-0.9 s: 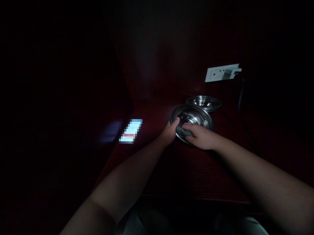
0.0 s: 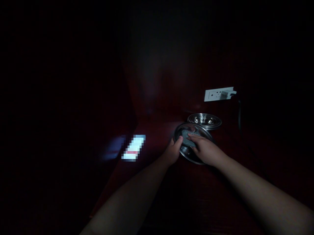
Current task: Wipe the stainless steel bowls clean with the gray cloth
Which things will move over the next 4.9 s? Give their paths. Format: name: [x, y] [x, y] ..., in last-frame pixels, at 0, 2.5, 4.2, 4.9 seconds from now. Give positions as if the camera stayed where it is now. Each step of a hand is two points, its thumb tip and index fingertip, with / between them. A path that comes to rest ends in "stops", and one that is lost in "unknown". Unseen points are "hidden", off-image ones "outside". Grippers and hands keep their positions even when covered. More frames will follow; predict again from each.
gray cloth: [189, 138] [188, 153] [186, 142] [191, 141]
right hand: [193, 147]/[186, 139] [190, 156]/[191, 159] [192, 150]/[182, 143] [193, 147]/[195, 147]

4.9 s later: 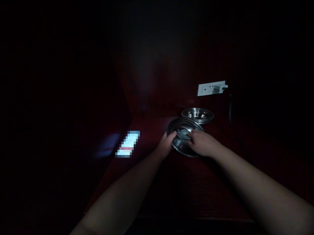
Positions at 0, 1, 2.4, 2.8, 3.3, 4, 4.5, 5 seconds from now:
gray cloth: [184, 135] [179, 141] [183, 142] [181, 144] [180, 143] [182, 141] [181, 145] [181, 146]
left hand: [176, 132]/[177, 129] [170, 128]/[175, 127] [177, 137]/[173, 126] [176, 134]/[172, 126] stops
right hand: [186, 140]/[188, 141] [178, 148]/[177, 147] [190, 142]/[186, 140] [186, 149]/[181, 149] [183, 149]/[177, 147] [187, 145]/[184, 143] [185, 151]/[180, 150] [185, 152]/[181, 152]

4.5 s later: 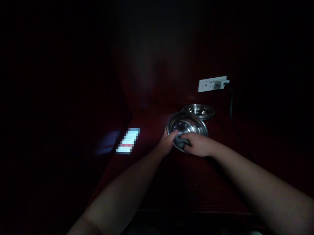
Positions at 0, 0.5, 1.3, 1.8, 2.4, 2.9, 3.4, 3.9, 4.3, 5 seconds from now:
left hand: [177, 131]/[175, 123] [176, 132]/[175, 124] [175, 130]/[175, 125] [175, 128]/[176, 125] [184, 136]/[179, 124] [181, 132]/[180, 125] [185, 137]/[180, 124] [183, 135]/[180, 124] [181, 133]/[179, 124] [179, 131]/[177, 125]
right hand: [185, 147]/[181, 147] [186, 149]/[181, 149] [186, 150]/[184, 152] [188, 147]/[189, 149] [184, 145]/[180, 143] [187, 143]/[188, 142] [185, 145]/[185, 145] [189, 144]/[189, 143] [186, 147]/[185, 148] [184, 145]/[179, 143]

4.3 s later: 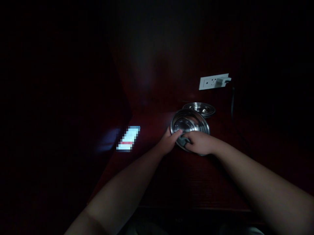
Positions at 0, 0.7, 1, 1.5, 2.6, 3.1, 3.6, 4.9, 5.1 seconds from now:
left hand: [182, 130]/[180, 122] [179, 128]/[177, 122] [179, 128]/[178, 123] [179, 128]/[178, 123] [178, 126]/[180, 123] [179, 128]/[180, 123] [177, 126]/[180, 124] stops
right hand: [186, 145]/[185, 146] [185, 143]/[179, 141] [185, 142]/[179, 140] [188, 141]/[185, 141] [182, 142]/[175, 140] [187, 142]/[186, 142] [183, 144]/[178, 143] [183, 145]/[179, 145] [182, 143]/[177, 141]

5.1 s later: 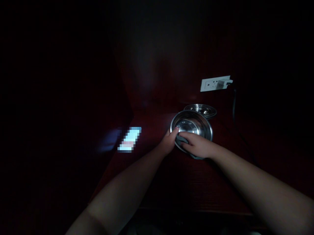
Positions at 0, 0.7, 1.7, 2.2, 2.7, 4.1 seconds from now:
gray cloth: [183, 141] [181, 137] [188, 129] [189, 137] [185, 144] [184, 142]
left hand: [178, 127]/[182, 129] [176, 126]/[180, 125] [177, 127]/[180, 127] [176, 127]/[179, 126] [175, 126]/[177, 124] [176, 127]/[178, 124]
right hand: [182, 144]/[177, 142] [180, 142]/[172, 137] [194, 135]/[188, 133] [194, 146]/[187, 142] [189, 150]/[186, 152] [186, 147]/[187, 148]

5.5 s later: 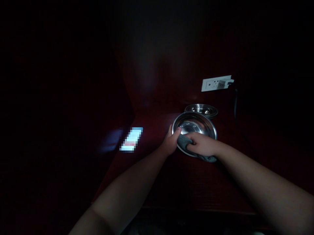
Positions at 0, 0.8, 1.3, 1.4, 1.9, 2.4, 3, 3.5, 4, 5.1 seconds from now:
stainless steel bowl: [194, 134] [195, 134] [193, 132] [193, 132] [193, 131] [192, 130] [192, 129] [191, 129] [191, 127] [191, 130]
gray cloth: [185, 142] [185, 142] [187, 136] [187, 136] [187, 140] [187, 137] [189, 139] [188, 137] [190, 137] [189, 140]
left hand: [179, 127]/[180, 124] [179, 127]/[180, 124] [179, 126]/[179, 124] [180, 127]/[179, 124] [188, 134]/[183, 122] [183, 129]/[181, 123] [189, 136]/[184, 124] [184, 130]/[181, 123] [190, 139]/[181, 124] [188, 135]/[180, 124]
right hand: [188, 147]/[185, 149] [188, 147]/[182, 148] [191, 140]/[188, 136] [191, 140]/[187, 137] [188, 143]/[182, 141] [190, 142]/[186, 139] [188, 143]/[183, 139] [189, 142]/[187, 139] [189, 140]/[188, 139] [188, 142]/[185, 139]

